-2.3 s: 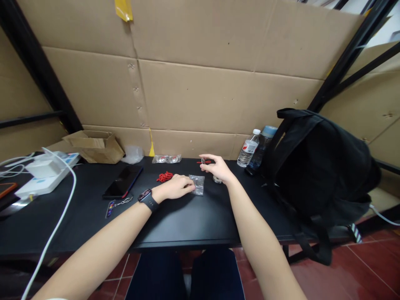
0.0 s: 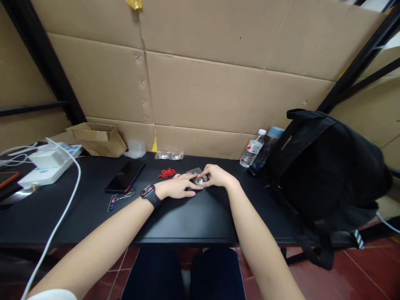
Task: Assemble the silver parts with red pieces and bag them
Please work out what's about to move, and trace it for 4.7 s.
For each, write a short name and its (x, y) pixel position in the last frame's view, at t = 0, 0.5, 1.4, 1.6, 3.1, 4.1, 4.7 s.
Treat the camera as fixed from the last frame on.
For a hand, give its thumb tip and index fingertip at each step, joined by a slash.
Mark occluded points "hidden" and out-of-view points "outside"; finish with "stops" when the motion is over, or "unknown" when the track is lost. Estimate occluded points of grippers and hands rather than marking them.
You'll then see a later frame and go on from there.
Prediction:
silver discs with red pieces: (201, 179) (202, 180) (200, 178) (199, 176) (196, 175) (197, 175) (197, 171)
left hand: (194, 195)/(203, 190) (195, 196)/(203, 190) (193, 196)/(203, 190) (193, 196)/(203, 190) (187, 173)/(190, 164) (188, 175)/(191, 168) (193, 182)/(199, 180)
right hand: (204, 186)/(198, 179) (206, 185)/(202, 181) (205, 180)/(205, 178) (202, 178)/(204, 172) (203, 173)/(200, 162) (200, 172)/(198, 170) (204, 174)/(197, 174)

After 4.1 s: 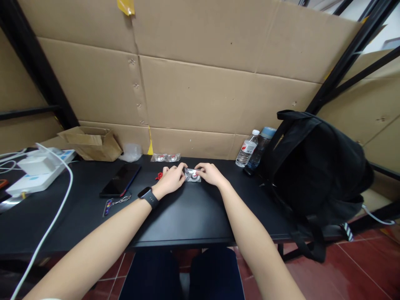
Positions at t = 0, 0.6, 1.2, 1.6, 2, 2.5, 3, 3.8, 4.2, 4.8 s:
clear plastic zip bag: (193, 175) (193, 171) (188, 160) stops
silver discs with red pieces: (194, 176) (194, 172) (189, 161) stops
silver metal disc: hidden hidden (217, 177) (216, 177) (216, 177) (211, 170) (191, 167) (191, 167) (191, 169) (192, 175)
small red piece: hidden hidden hidden hidden hidden hidden (184, 168) (184, 167) (188, 169) (191, 175)
left hand: (184, 176)/(187, 170) (189, 184)/(195, 181) (188, 183)/(191, 181) (168, 169)/(174, 167) (170, 175)/(171, 176) (178, 168)/(178, 170) (185, 167)/(185, 167) (185, 166)/(185, 167) (188, 168)/(187, 170) (190, 177)/(191, 175)
right hand: (197, 173)/(194, 171) (200, 175)/(193, 175) (188, 171)/(188, 163) (204, 170)/(203, 165) (216, 183)/(215, 175) (209, 178)/(209, 170) (186, 176)/(187, 163) (185, 177)/(189, 167) (189, 170)/(189, 171) (193, 171)/(193, 173)

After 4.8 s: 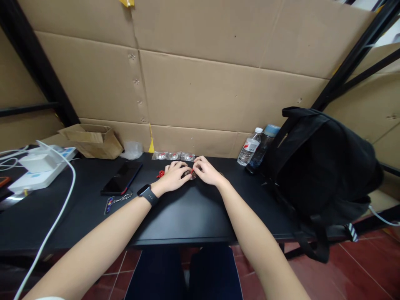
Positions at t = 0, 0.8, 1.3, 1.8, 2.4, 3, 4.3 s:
silver metal disc: hidden (217, 175) (213, 169) (199, 163) (194, 163) stops
left hand: (191, 175)/(192, 173) (171, 170)/(171, 172) (173, 167)/(172, 171) (187, 169)/(183, 169) (187, 166)/(186, 164) (187, 166)/(186, 168) (187, 167)/(185, 165)
right hand: (194, 169)/(194, 171) (218, 181)/(214, 172) (212, 176)/(209, 168) (197, 171)/(195, 159) (191, 172)/(191, 158) (187, 172)/(189, 159) (187, 173)/(188, 160)

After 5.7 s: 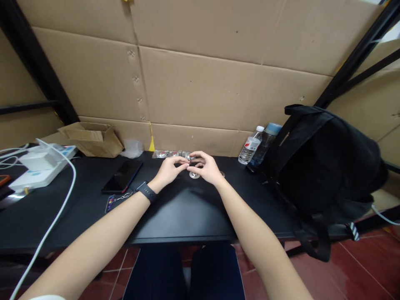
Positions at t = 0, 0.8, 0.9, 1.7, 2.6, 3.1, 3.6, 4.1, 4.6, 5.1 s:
silver metal disc: (194, 161) (193, 163) (192, 163) (192, 165) (186, 183) stops
small red piece: (188, 163) (187, 164) (187, 164) (189, 165) (188, 181) (188, 180) (189, 180) (190, 179) (191, 179) (188, 169)
clear plastic zip bag: hidden hidden hidden hidden hidden (133, 146) (135, 147) (178, 144) (195, 167) (196, 167)
left hand: (189, 164)/(188, 164) (186, 164)/(187, 165) (186, 164)/(187, 165) (188, 164)/(187, 165) (164, 161)/(160, 156) (150, 154)/(141, 150) (147, 156)/(133, 150) (174, 159)/(178, 144) (194, 182)/(192, 181) (187, 179)/(185, 183)
right hand: (188, 169)/(191, 157) (186, 171)/(191, 163) (186, 171)/(191, 164) (191, 165)/(191, 167) (189, 176)/(189, 178) (188, 179)/(186, 177) (188, 180)/(186, 177) (196, 173)/(193, 170) (196, 175)/(194, 173) (198, 175)/(196, 175)

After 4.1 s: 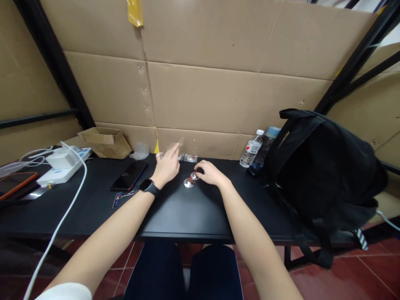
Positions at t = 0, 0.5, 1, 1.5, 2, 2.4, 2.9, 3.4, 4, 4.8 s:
silver metal disc: (194, 176) (197, 175) (196, 176) (198, 164) (195, 165) (198, 168) (198, 175) (200, 174) (203, 170) (206, 173)
silver metal disc: (189, 182) (190, 184) (188, 183) (189, 161) (192, 164) (197, 168) (198, 176) (200, 176) (203, 172) (206, 175)
small red piece: (195, 173) hidden hidden hidden hidden (201, 169) (199, 174) (202, 172) (205, 169) (206, 170)
small red piece: (191, 180) (191, 179) (189, 170) (186, 162) (188, 168) (190, 174) (192, 181) (199, 181) hidden hidden
clear plastic zip bag: (179, 147) (193, 167) (192, 166) (192, 166) (192, 166) (192, 166) (192, 166) (188, 174) (191, 174) (190, 170)
left hand: (176, 161)/(181, 147) (194, 183)/(193, 182) (188, 179)/(186, 184) (186, 163)/(186, 165) (189, 164)/(189, 165) (184, 165)/(186, 163) (181, 166)/(190, 163) (180, 174)/(188, 178) (189, 182)/(195, 182) (192, 188)/(198, 183)
right hand: (197, 174)/(194, 171) (197, 176)/(195, 175) (199, 177)/(197, 177) (199, 163)/(199, 164) (192, 164)/(191, 158) (196, 173)/(193, 164) (194, 182)/(188, 174) (198, 180)/(193, 174) (199, 173)/(196, 169) (204, 182)/(203, 174)

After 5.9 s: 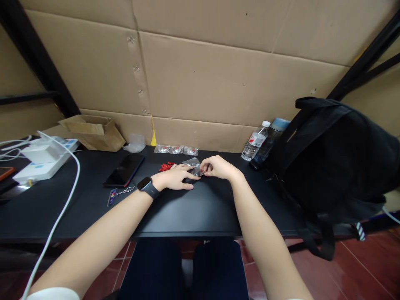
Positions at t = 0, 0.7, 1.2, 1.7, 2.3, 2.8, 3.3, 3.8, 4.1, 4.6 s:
silver metal disc: (205, 168) (202, 170) (197, 171) (196, 170) (195, 166) (195, 163) (192, 165) (190, 164) (193, 169) (197, 164)
silver metal disc: (204, 170) (201, 171) (196, 172) (195, 172) (195, 168) (194, 163) (192, 166) (189, 165) (193, 169) (196, 165)
small red piece: (206, 167) hidden hidden (197, 166) hidden hidden hidden hidden (197, 166) (199, 163)
left hand: (192, 187)/(199, 179) (190, 188)/(198, 181) (190, 188)/(199, 181) (188, 188)/(198, 183) (190, 172)/(193, 167) (187, 164)/(186, 157) (185, 166)/(188, 165) (186, 167)/(185, 168) (188, 168)/(185, 172) (186, 167)/(185, 168)
right hand: (207, 174)/(201, 172) (204, 177)/(200, 174) (198, 174)/(203, 166) (197, 166)/(200, 162) (205, 170)/(201, 165) (202, 164)/(201, 166) (200, 168)/(192, 163) (196, 163)/(193, 164) (198, 166)/(197, 162) (200, 166)/(197, 164)

